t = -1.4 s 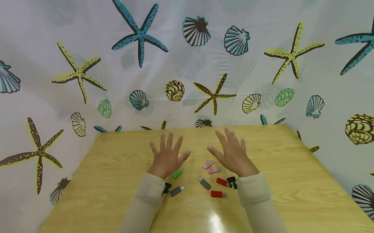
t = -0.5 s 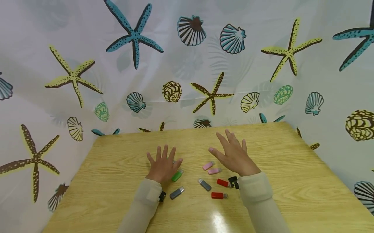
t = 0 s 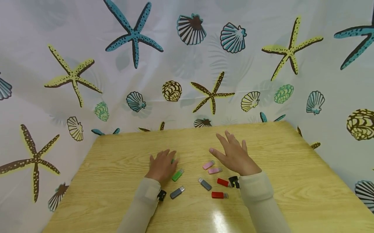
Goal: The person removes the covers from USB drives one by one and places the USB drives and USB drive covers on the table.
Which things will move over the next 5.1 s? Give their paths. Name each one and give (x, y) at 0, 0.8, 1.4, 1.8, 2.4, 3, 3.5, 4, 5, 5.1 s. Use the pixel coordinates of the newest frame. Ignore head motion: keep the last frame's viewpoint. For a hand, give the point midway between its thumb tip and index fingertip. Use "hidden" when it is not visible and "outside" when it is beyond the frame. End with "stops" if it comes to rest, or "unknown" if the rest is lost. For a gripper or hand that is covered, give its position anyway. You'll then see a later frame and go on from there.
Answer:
green USB drive: (172, 162) (173, 162) (173, 163) (174, 162) (179, 155) (183, 155) (188, 161) (191, 164) stops
clear USB cap: hidden (176, 161) (177, 162) (178, 161) (183, 154) (187, 153) (196, 159) (199, 163) stops
left hand: (179, 154) (175, 160) (174, 162) (176, 160) (181, 155) (185, 154) (192, 160) (195, 162) (197, 166) (197, 165)

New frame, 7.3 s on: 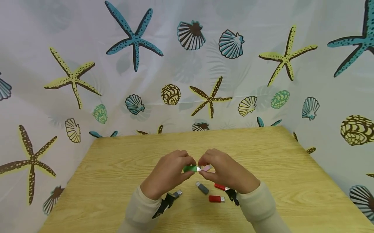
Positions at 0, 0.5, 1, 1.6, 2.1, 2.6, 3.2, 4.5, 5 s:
green USB drive: (191, 168) (189, 167) (176, 163) (145, 155) (130, 156) (116, 161) (113, 167) (114, 175) (114, 174)
clear USB cap: (200, 168) (208, 166) (224, 158) (240, 151) (252, 151) (255, 153) (258, 154) (263, 166) (264, 166)
left hand: (196, 169) (193, 167) (180, 162) (152, 155) (135, 156) (121, 162) (118, 169) (118, 173) (119, 173)
right hand: (200, 168) (206, 166) (222, 157) (238, 152) (249, 150) (253, 152) (255, 153) (260, 164) (260, 164)

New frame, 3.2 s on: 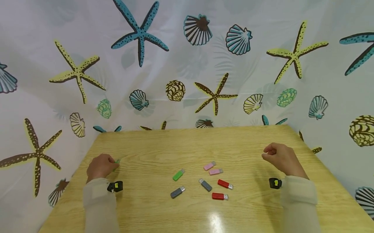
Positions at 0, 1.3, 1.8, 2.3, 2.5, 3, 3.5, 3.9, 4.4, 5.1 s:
green USB drive: (117, 162) (118, 171) stops
clear USB cap: (264, 153) (268, 165) (269, 165) (268, 164) hidden hidden hidden hidden (270, 166) (270, 166)
left hand: (121, 165) (122, 169) (122, 168) (122, 167) (122, 164) (135, 157) (152, 154) (165, 157) (174, 162) (182, 169)
right hand: (260, 152) (264, 163) (264, 162) (264, 161) (264, 159) (254, 153) (241, 153) (231, 155) (222, 157) (219, 158)

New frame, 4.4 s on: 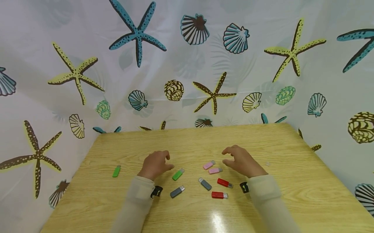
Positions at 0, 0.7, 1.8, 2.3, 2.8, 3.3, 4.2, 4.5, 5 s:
green USB drive: (178, 175) (178, 175) (180, 173) (181, 170) (186, 169) (190, 171) (194, 174) stops
clear USB cap: (183, 170) (183, 170) (184, 171) (185, 169) (192, 167) (197, 169) (201, 173) stops
left hand: (174, 161) (182, 169) (180, 171) (183, 169) (188, 167) (193, 169) (197, 172) stops
right hand: (222, 156) (219, 158) (218, 158) (217, 159) (213, 160) (206, 165) (199, 173) stops

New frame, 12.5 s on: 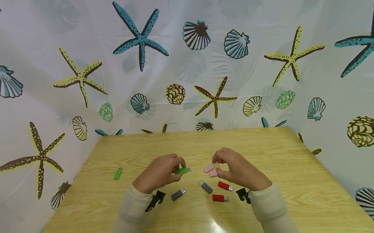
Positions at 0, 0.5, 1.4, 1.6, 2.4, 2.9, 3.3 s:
green USB drive: (182, 171) (167, 162) (134, 161) (130, 161) (125, 168) stops
clear USB cap: (217, 166) (231, 160) (246, 158) (249, 157) (259, 158) (264, 165) hidden
left hand: (184, 170) (170, 163) (139, 161) (134, 163) (128, 168) (127, 170) (127, 172)
right hand: (214, 165) (229, 159) (243, 157) (246, 156) (255, 157) (259, 163) (261, 166)

